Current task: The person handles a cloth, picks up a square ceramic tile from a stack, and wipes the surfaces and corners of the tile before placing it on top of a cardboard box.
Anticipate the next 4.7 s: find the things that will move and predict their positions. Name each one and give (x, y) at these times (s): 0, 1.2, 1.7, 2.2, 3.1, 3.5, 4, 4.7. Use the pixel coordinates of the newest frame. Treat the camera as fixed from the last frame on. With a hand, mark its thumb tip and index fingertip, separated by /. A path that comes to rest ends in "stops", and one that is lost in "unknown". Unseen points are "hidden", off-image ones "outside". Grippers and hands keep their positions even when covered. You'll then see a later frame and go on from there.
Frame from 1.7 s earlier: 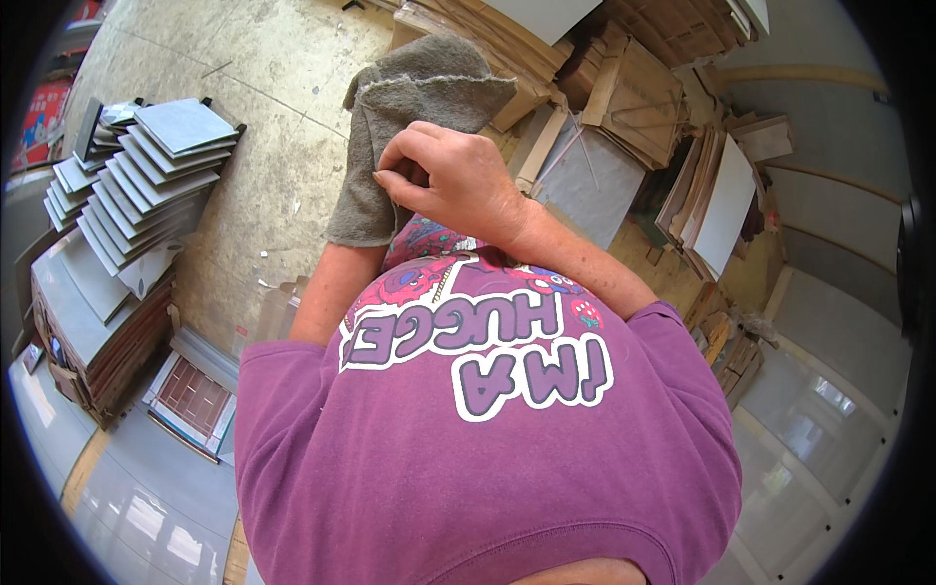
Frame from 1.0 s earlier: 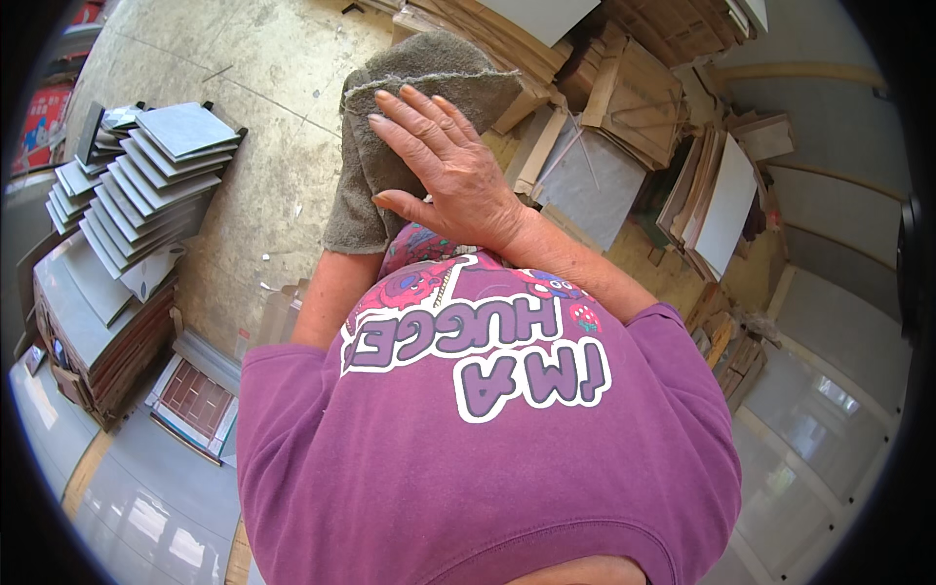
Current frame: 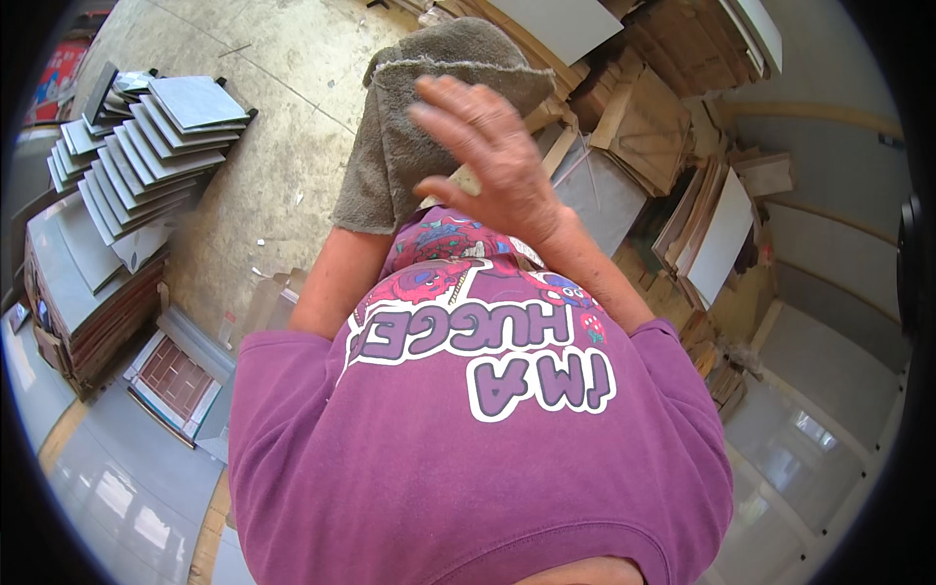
gray-brown frayed cloth: (407, 129) (429, 167) (432, 129) (444, 116) (419, 66) (411, 58) (413, 64) (364, 80)
right hand: (427, 178)/(430, 103) (476, 45)/(444, 50) (470, 4)/(447, 8) (500, 88)/(469, 75) (475, 65)/(460, 4) outside outside (389, 76)/(384, 7)

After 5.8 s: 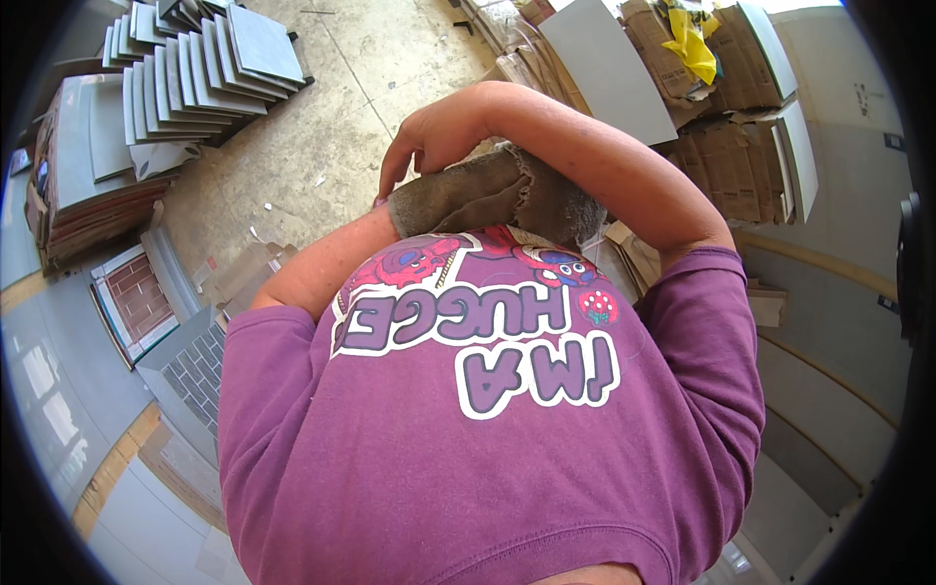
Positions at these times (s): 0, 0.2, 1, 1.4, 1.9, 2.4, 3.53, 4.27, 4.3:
gray-brown frayed cloth: (497, 195) (496, 194) (463, 102) (451, 99) (427, 84) (418, 82) (425, 63) (410, 67) (409, 67)
left hand: (511, 192)/(519, 182) (511, 191)/(519, 183) (449, 79)/(492, 72) (444, 72)/(493, 69) (388, 70)/(434, 56) (391, 74)/(417, 55) (362, 59)/(406, 43) (336, 44)/(389, 25) (333, 44)/(387, 25)
right hand: (425, 194)/(395, 201) (431, 186)/(404, 192) (526, 100)/(527, 77) (495, 107)/(503, 67) (469, 132)/(478, 124) (463, 145)/(470, 146) (451, 120)/(450, 107) (471, 102)/(469, 83) (471, 101)/(469, 82)

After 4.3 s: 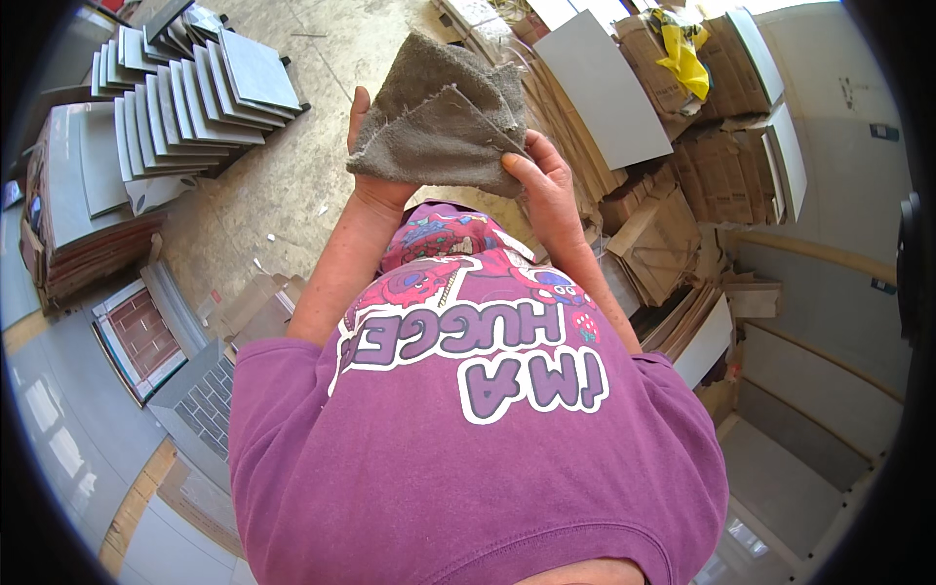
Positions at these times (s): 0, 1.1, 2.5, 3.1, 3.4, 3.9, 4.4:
gray-brown frayed cloth: (445, 120) (434, 108) (473, 9) outside outside outside outside
left hand: (362, 92)/(421, 74) (373, 87)/(409, 79) (440, 4)/outside outside outside outside outside
right hand: (507, 156)/(501, 134) (478, 95)/(480, 79) outside outside outside outside outside

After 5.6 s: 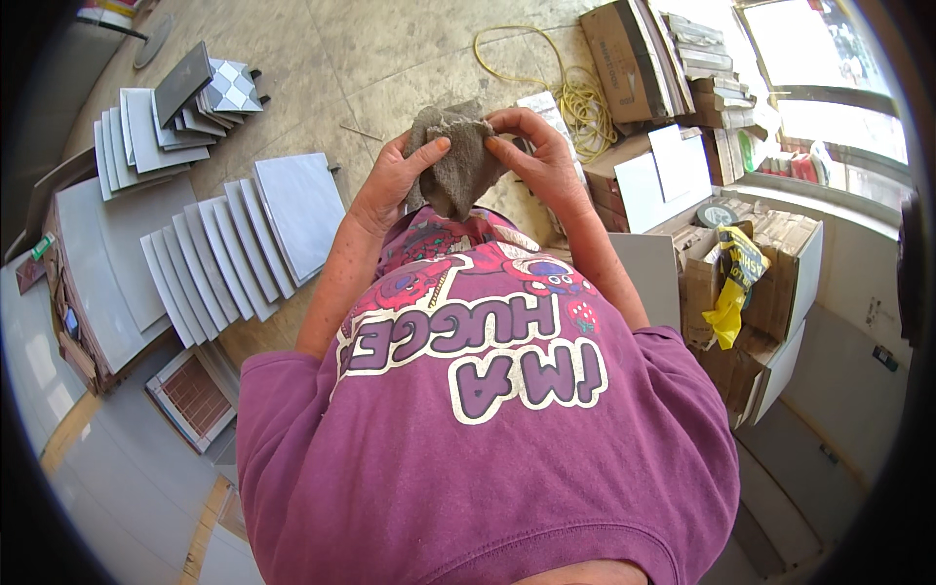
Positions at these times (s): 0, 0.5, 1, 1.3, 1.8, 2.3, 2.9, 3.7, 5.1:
gray-brown frayed cloth: (456, 155) (438, 103) (475, 14) outside outside outside outside outside outside
left hand: (441, 138)/(449, 129) (398, 103)/(395, 103) (481, 45)/(467, 12) outside outside outside outside outside (242, 25)/(244, 25)
right hand: (490, 144)/(488, 126) (483, 59)/(491, 52) outside outside outside outside outside outside outside

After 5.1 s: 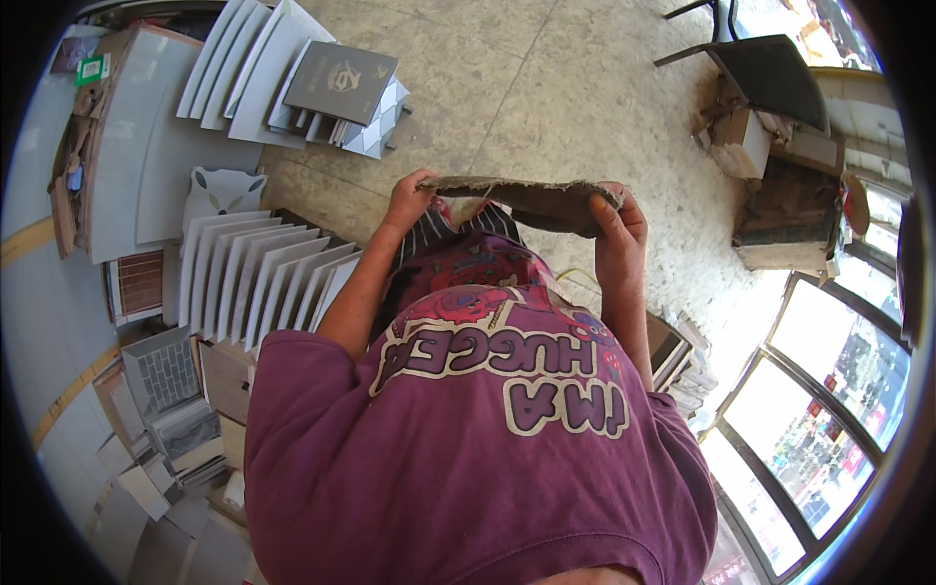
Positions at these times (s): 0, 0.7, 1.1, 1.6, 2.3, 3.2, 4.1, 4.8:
gray-brown frayed cloth: (526, 199) (530, 133) (526, 140) (462, 129) (476, 113) (524, 151) hidden hidden
gray tile with printed 9D logo: (341, 82) (341, 82) (341, 82) (343, 84) (339, 80) (461, 81) (703, 171) (769, 187)
left hand: (436, 182)/(439, 179) (393, 156)/(397, 158) (365, 143)/(368, 150) (360, 121)/(359, 140) (331, 118)/(339, 122) (398, 108)/(401, 104) (637, 140)/(626, 139) (729, 152)/(715, 150)
right hand: (598, 197)/(591, 192) (569, 137)/(564, 136) (550, 141)/(548, 144) (506, 139)/(506, 141) (506, 130)/(505, 132) (536, 150)/(526, 157) (688, 219)/(672, 215) (741, 230)/(726, 226)

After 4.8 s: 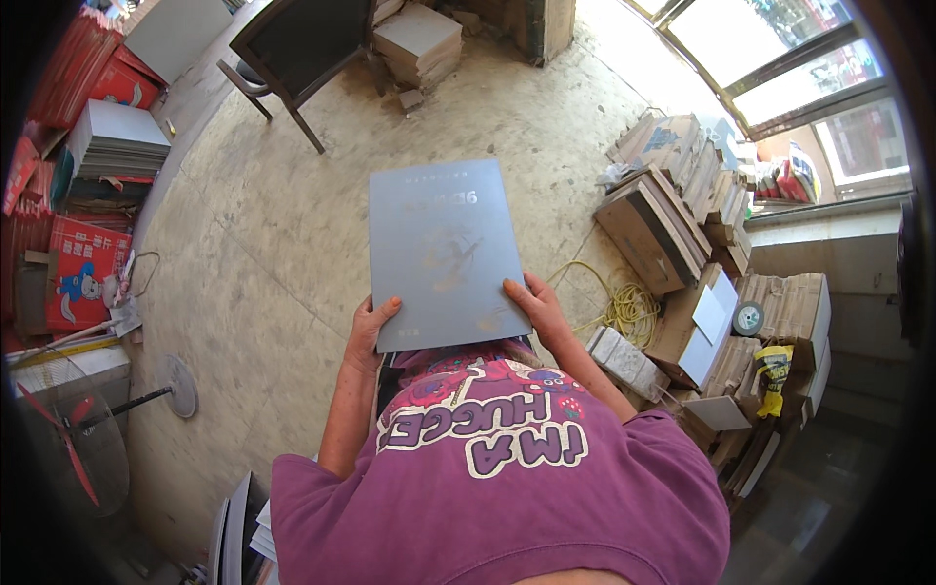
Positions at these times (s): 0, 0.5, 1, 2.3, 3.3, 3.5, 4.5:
gray tile with printed 9D logo: (445, 254) (504, 160) (550, 90) outside outside outside outside
left hand: (398, 298)/(399, 286) (455, 199)/(449, 199) (516, 114)/(507, 121) outside outside outside outside
right hand: (508, 282)/(501, 277) (562, 186)/(548, 187) (599, 120)/(585, 124) (636, 4)/(626, 8) outside outside outside

